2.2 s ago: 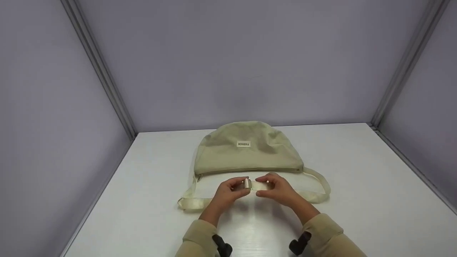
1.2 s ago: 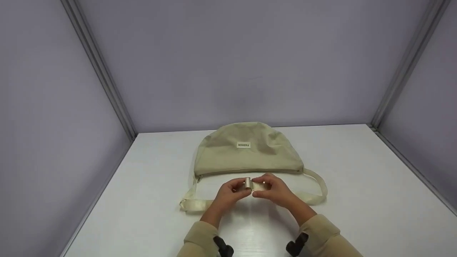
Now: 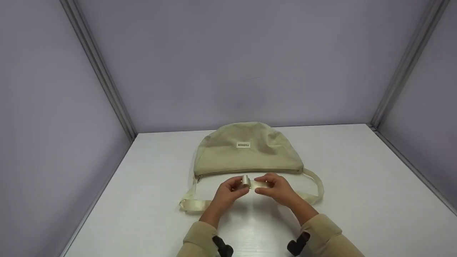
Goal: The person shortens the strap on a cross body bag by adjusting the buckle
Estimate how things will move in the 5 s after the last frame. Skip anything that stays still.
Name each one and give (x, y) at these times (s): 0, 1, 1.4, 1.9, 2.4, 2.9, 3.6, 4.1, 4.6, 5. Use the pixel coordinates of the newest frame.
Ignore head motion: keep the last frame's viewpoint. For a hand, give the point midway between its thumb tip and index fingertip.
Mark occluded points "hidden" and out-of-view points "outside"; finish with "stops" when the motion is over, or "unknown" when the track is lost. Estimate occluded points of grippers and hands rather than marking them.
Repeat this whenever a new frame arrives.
left hand: (249, 181) (250, 184) (248, 182) (247, 183) (251, 186) (250, 187) (252, 190) (251, 192) (252, 194) (250, 190)

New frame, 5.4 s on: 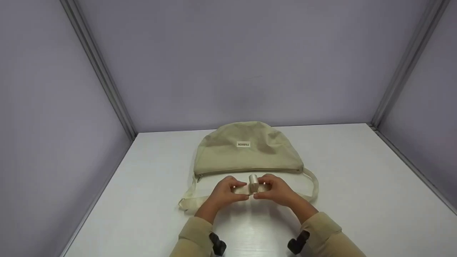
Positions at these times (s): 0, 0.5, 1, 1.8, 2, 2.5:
left hand: (248, 189) (245, 189) (241, 190) (233, 191) (232, 191) (229, 191)

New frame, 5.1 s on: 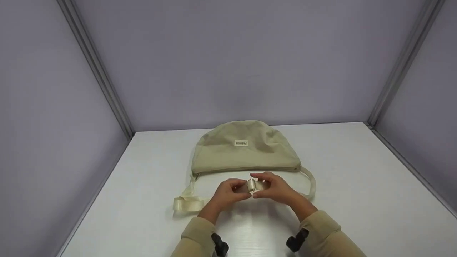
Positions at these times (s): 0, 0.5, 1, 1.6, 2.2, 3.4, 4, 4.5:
left hand: (250, 188) (245, 187) (244, 185) (245, 183) (246, 181) (248, 181) (245, 179) (244, 177)

